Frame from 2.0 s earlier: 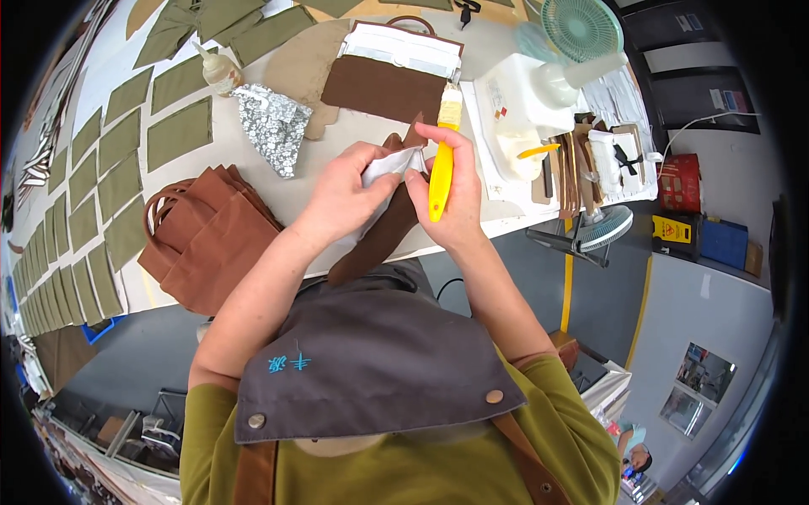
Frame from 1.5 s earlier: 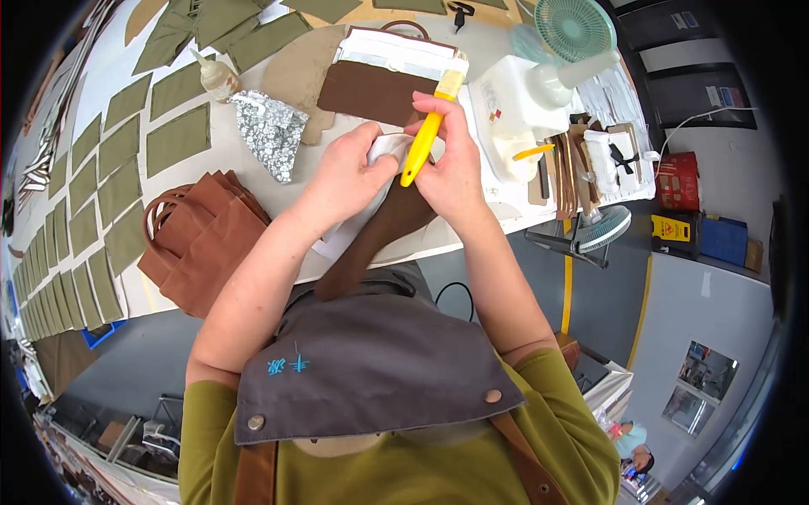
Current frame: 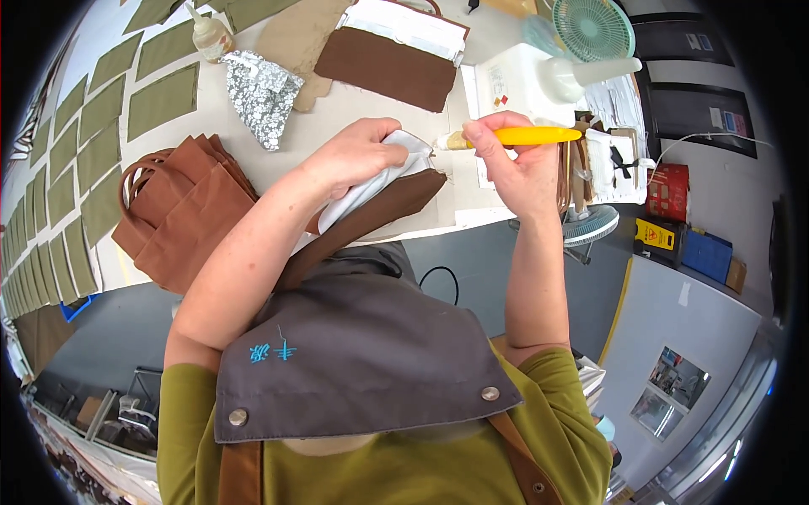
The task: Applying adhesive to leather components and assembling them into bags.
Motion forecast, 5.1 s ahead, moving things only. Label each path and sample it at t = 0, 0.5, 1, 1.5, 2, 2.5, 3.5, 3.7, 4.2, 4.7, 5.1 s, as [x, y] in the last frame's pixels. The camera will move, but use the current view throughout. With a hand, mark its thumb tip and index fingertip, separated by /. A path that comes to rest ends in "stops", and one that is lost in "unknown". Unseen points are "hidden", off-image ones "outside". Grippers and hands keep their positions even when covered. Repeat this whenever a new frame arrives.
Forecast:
yellow-handled glue brush: [508, 136] [487, 139] [465, 139] [469, 145] [482, 149] [584, 147] [564, 185] [548, 157] [480, 142] [461, 160] [481, 147]
brown bag panel with white lining: [373, 202] [373, 202] [373, 203] [375, 211] [381, 217] [382, 205] [393, 92] [382, 85] stops
brown bag panel with white lining: [183, 217] [183, 217] [183, 217] [183, 217] [183, 217] [183, 217] [183, 217] [183, 217] [183, 217] [189, 227] [122, 293]
left hand: [401, 159]/[406, 157] [401, 161]/[405, 158] [401, 161]/[404, 159] [408, 166]/[406, 166] [416, 174]/[404, 171] [401, 167]/[392, 166] [324, 98]/[332, 100] [313, 123]/[304, 107] [167, 200]/[153, 192] [181, 170]/[170, 182] [97, 246]/[127, 203]
right hand: [462, 129]/[468, 135] [444, 137]/[454, 140] [422, 148]/[431, 147] [427, 146]/[440, 151] [442, 148]/[454, 155] [544, 120]/[545, 114] [539, 174]/[549, 158] [522, 154]/[531, 137] [459, 137]/[451, 124] [435, 160]/[434, 148] [435, 157]/[454, 126]

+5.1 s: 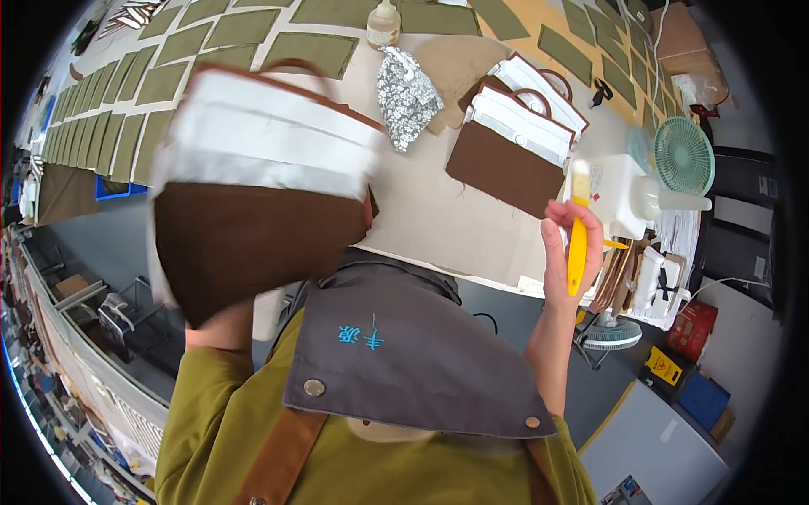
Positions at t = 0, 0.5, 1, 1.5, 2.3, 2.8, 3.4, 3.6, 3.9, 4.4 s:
yellow-handled glue brush: [579, 230] [532, 172] [533, 173] [500, 188] [534, 189] [532, 189] [528, 177] [526, 179] [533, 175] [531, 197]
brown bag panel with white lining: [263, 189] [434, 236] [447, 200] [426, 209] [455, 229] [456, 224] [460, 228] [465, 231] [457, 230] [451, 241]
left hand: [242, 133]/[294, 117] [501, 146]/[516, 167] [418, 157]/[438, 143] [425, 173]/[435, 167] [482, 190]/[476, 181] [478, 187]/[478, 176] [480, 213]/[492, 174] [471, 203]/[487, 175] [475, 185]/[490, 174] [478, 212]/[490, 202]
right hand: [543, 223]/[566, 205] [485, 194]/[516, 155] [489, 183]/[517, 152] [463, 203]/[484, 170] [479, 205]/[524, 167] [501, 195]/[521, 164] [490, 191]/[518, 158] [489, 192]/[516, 160] [500, 193]/[524, 157] [502, 213]/[520, 181]

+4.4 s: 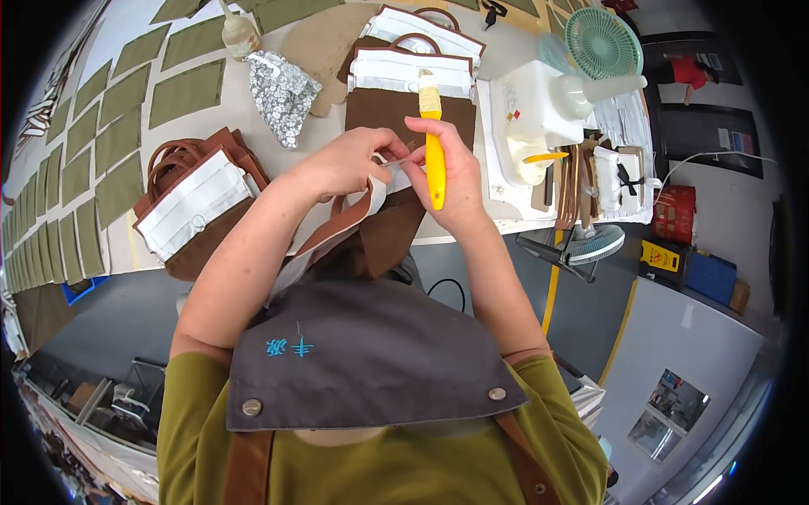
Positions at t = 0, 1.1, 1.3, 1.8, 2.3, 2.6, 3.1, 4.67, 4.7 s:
yellow-handled glue brush: [432, 140] [492, 154] [501, 144] [496, 145] [467, 149] [462, 144] [493, 126] [434, 185] [429, 189]
brown bag panel with white lining: [367, 217] [384, 207] [385, 205] [379, 203] [381, 203] [383, 199] [382, 198] [339, 193] [336, 197]
left hand: [384, 178]/[397, 161] [402, 174]/[414, 164] [402, 175]/[416, 162] [403, 171]/[415, 160] [410, 167]/[419, 160] [409, 164]/[422, 157] [407, 163]/[424, 153] [308, 171]/[320, 147] [311, 168]/[323, 147]
right hand: [410, 168]/[412, 129] [445, 154]/[454, 149] [454, 144]/[462, 146] [452, 141]/[460, 146] [423, 149]/[435, 153] [422, 146]/[436, 150] [443, 125]/[450, 128] [381, 231]/[420, 170] [374, 240]/[413, 174]

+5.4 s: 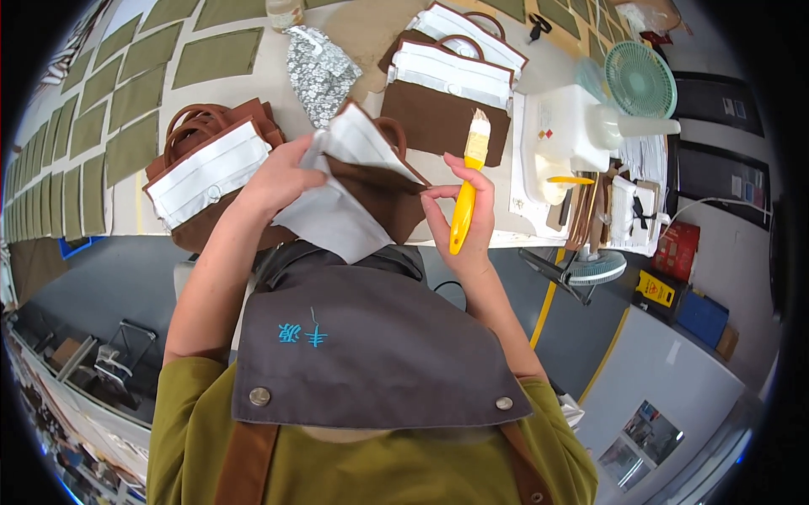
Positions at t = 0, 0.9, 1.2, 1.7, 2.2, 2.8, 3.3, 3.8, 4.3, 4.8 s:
yellow-handled glue brush: [469, 183] [467, 226] [482, 217] [473, 160] [478, 153] [501, 138] [485, 139] [482, 163] [568, 186] [530, 183]
brown bag panel with white lining: [358, 189] [338, 181] [348, 174] [381, 190] [395, 194] [418, 180] [413, 203] [419, 222] [422, 227] [423, 230]
left hand: [324, 178]/[332, 143] [385, 234]/[402, 228] [403, 217]/[408, 213] [380, 166]/[368, 159] [398, 169]/[383, 159] [410, 156]/[405, 141] [418, 169]/[414, 160] [434, 194]/[424, 171] [442, 195]/[439, 178] [442, 194]/[438, 182]
right hand: [428, 200]/[454, 172] [444, 232]/[462, 213] [453, 223]/[476, 204] [409, 194]/[462, 138] [438, 177]/[463, 131] [454, 155]/[481, 116] [447, 161]/[471, 118] [446, 182]/[469, 144] [554, 176]/[552, 161] [492, 175]/[498, 172]

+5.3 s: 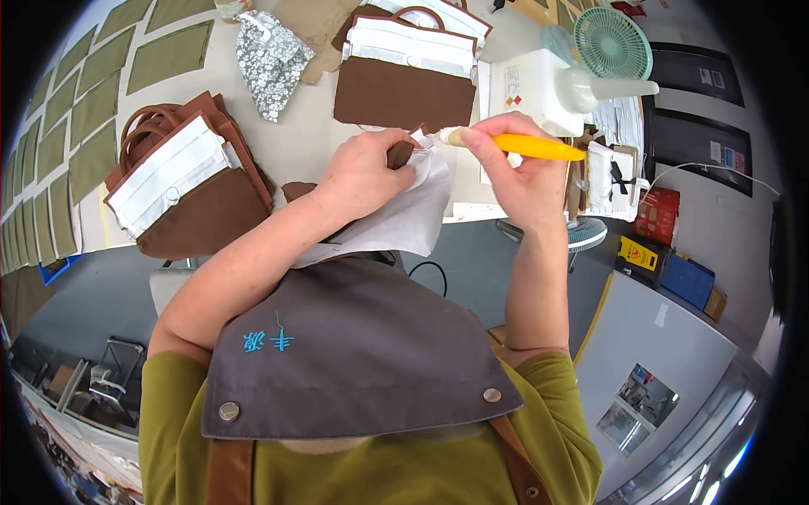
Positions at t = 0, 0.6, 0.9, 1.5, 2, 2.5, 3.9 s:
yellow-handled glue brush: [512, 143] [468, 150] [488, 148] [493, 135] [514, 134] [506, 154] [535, 150]
brown bag panel with white lining: [392, 210] [394, 216] [396, 216] [398, 217] [399, 221] [394, 218] [407, 114]
left hand: [410, 172]/[409, 156] [415, 175]/[401, 172] [417, 175]/[402, 173] [419, 179]/[407, 177] [422, 183]/[424, 166] [420, 185]/[407, 178] [269, 131]/[263, 108]
right hand: [457, 143]/[466, 142] [430, 157]/[439, 154] [434, 154]/[444, 151] [445, 142]/[457, 145] [471, 135]/[479, 138] [470, 149]/[474, 150] [510, 156]/[521, 134]

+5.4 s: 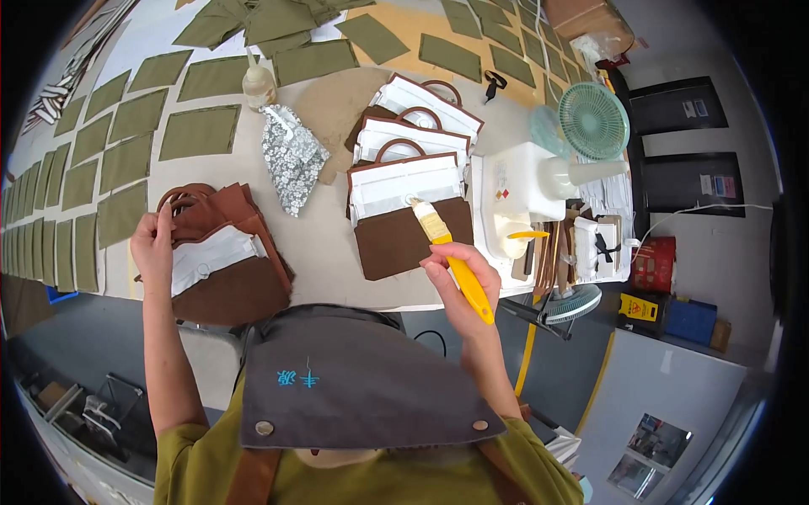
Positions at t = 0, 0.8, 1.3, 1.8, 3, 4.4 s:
yellow-handled glue brush: [453, 260] [455, 259] [458, 264] [454, 263] [445, 243] [442, 244]
stack of brown leather bag panels: [225, 255] [219, 255] [217, 264] [219, 262] [223, 270] [224, 274]
left hand: [165, 206]/[168, 229] [166, 209]/[162, 195] [169, 223]/[153, 185] [168, 200]/[176, 203] [199, 251]/[194, 231] [200, 268]/[180, 243]
right hand: [427, 267]/[433, 249] [430, 265]/[435, 247] [434, 270]/[441, 254] [431, 269]/[436, 253] [422, 250]/[426, 233] [421, 251]/[424, 234]

